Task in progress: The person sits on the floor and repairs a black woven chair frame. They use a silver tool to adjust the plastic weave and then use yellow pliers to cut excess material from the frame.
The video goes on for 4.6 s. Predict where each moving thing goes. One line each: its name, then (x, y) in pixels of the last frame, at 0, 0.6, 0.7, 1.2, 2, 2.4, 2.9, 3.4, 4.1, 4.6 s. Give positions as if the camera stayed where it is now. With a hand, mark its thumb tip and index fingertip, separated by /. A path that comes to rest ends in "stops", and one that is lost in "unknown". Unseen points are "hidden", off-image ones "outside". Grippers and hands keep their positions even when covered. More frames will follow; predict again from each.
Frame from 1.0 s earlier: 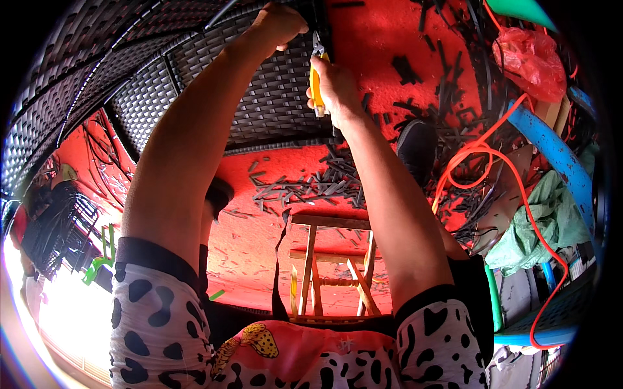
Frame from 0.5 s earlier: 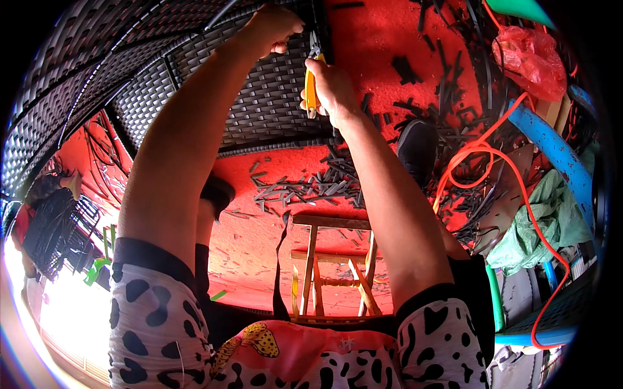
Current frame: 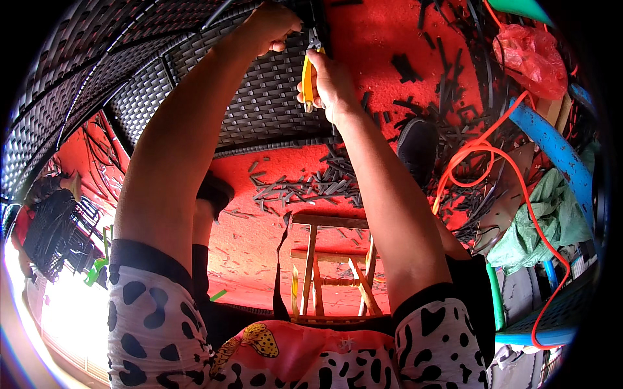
yellow-handled pliers: (311, 70) (316, 71) (314, 71) (328, 65) (221, 203) (235, 181) (153, 141) (136, 150) (131, 138) (124, 128)
left hand: (293, 26)/(288, 29) (295, 30)/(293, 32) (295, 31)/(293, 31) (285, 93)/(287, 93) (126, 243)/(127, 237) (127, 189)/(130, 183) (113, 126)/(117, 120) (125, 112)/(124, 103) (128, 102)/(131, 97) (133, 92)/(134, 91)
right hand: (309, 49)/(305, 66) (312, 50)/(308, 69) (311, 49)/(307, 69) (325, 60)/(321, 74) (200, 212)/(243, 202) (221, 178)/(254, 188) (142, 141)/(165, 146) (127, 149)/(142, 156) (123, 146)/(139, 147) (124, 139)/(132, 138)

